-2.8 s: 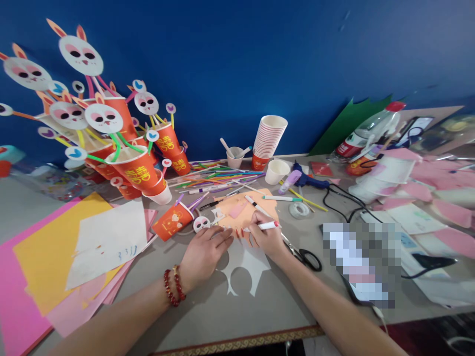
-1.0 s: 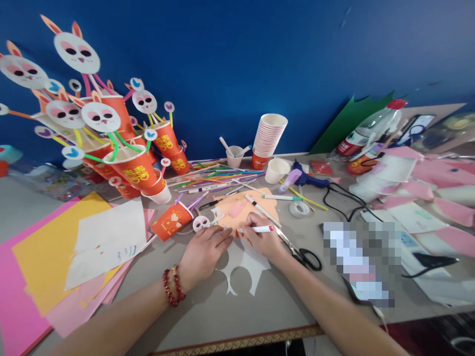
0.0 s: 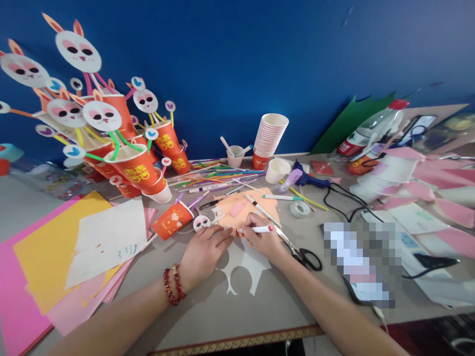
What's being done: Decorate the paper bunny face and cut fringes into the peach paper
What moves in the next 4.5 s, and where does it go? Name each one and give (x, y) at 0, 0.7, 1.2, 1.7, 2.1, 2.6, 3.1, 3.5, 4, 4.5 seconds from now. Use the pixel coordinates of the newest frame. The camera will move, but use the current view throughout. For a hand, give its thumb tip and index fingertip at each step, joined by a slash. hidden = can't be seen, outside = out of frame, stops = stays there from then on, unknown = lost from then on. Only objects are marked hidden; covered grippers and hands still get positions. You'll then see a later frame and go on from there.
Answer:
white marker with red tip: (260, 229) (260, 230) (259, 230) (259, 230) (259, 229) (259, 229) (260, 229) (259, 229) (270, 228) (278, 232)
left hand: (224, 247)/(234, 238) (224, 247)/(235, 238) (223, 247)/(234, 237) (223, 247)/(235, 237) (224, 247)/(235, 238) (223, 247)/(235, 237) (224, 246)/(234, 238) (223, 247)/(235, 238) (223, 245)/(236, 239) (222, 244)/(225, 222)
right hand: (245, 227)/(251, 233) (246, 227)/(251, 234) (246, 227)/(251, 234) (246, 228)/(251, 235) (246, 228)/(251, 235) (246, 228)/(251, 235) (246, 228)/(252, 236) (246, 227)/(252, 234) (253, 218)/(252, 221) (261, 225)/(256, 222)

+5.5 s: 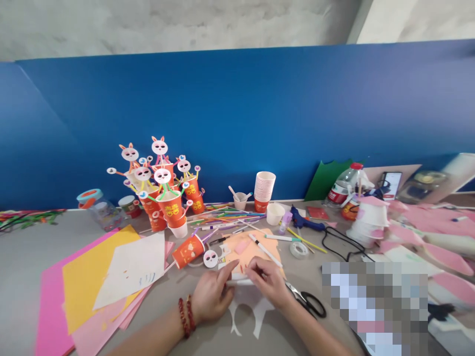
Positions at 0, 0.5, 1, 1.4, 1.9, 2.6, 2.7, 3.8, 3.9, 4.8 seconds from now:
white marker with red tip: (241, 282) (238, 266) (235, 252) (232, 242) hidden hidden hidden hidden hidden hidden
right hand: (245, 269)/(248, 278) (234, 300)/(245, 310) (239, 277)/(254, 293) (255, 259)/(252, 277) (242, 267)/(248, 285) (259, 246)/(259, 258) (258, 246)/(258, 257) (251, 252)/(256, 265) (250, 252)/(256, 267) (261, 245)/(262, 255)

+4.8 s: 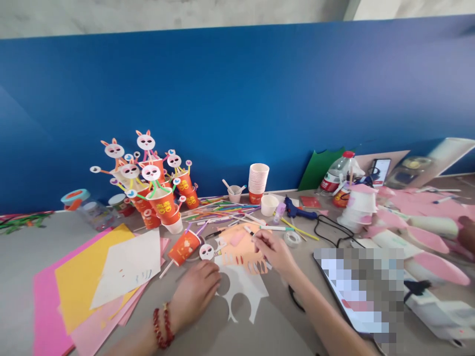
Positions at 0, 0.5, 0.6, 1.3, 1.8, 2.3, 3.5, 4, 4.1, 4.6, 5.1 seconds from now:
peach paper sheet: (241, 246) (242, 243) (241, 242) (240, 244) (243, 234) (225, 255) (233, 259) (237, 258) (233, 256) (229, 245) (226, 243)
black-handled scissors: (295, 297) (295, 297) (295, 297) (295, 297) (295, 297) (295, 297) (292, 283) (300, 295) (292, 308) (261, 326) (248, 302)
left hand: (218, 282)/(225, 281) (225, 294)/(234, 285) (224, 295)/(233, 286) (221, 280)/(228, 276) (226, 265)/(232, 263) (217, 257)/(230, 257) (230, 272)/(230, 280) (233, 265)/(236, 274) (232, 265)/(236, 274) (225, 268)/(234, 277) (223, 271)/(232, 277)
right hand: (255, 238)/(256, 247) (248, 274)/(249, 264) (249, 271)/(248, 264) (252, 260)/(255, 259) (263, 248)/(261, 252) (248, 272)/(244, 272) (305, 296)/(304, 293) (303, 302)/(298, 302) (300, 318)/(291, 322) (262, 340)/(263, 354) (247, 313)/(249, 325)

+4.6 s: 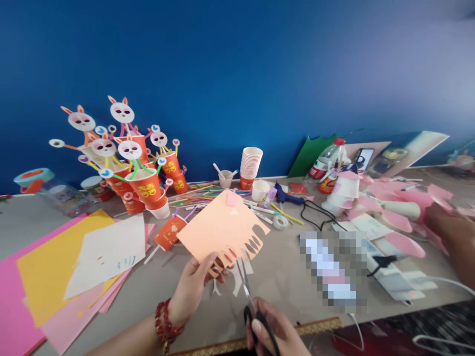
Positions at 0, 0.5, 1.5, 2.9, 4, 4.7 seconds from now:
black-handled scissors: (251, 305) (237, 282) (234, 277) (237, 280) (239, 283) (240, 283)
right hand: (251, 317)/(250, 327) (237, 294)/(238, 303) (233, 290)/(238, 300) (236, 292)/(241, 303) (240, 294)/(248, 309) (240, 293)/(250, 306)

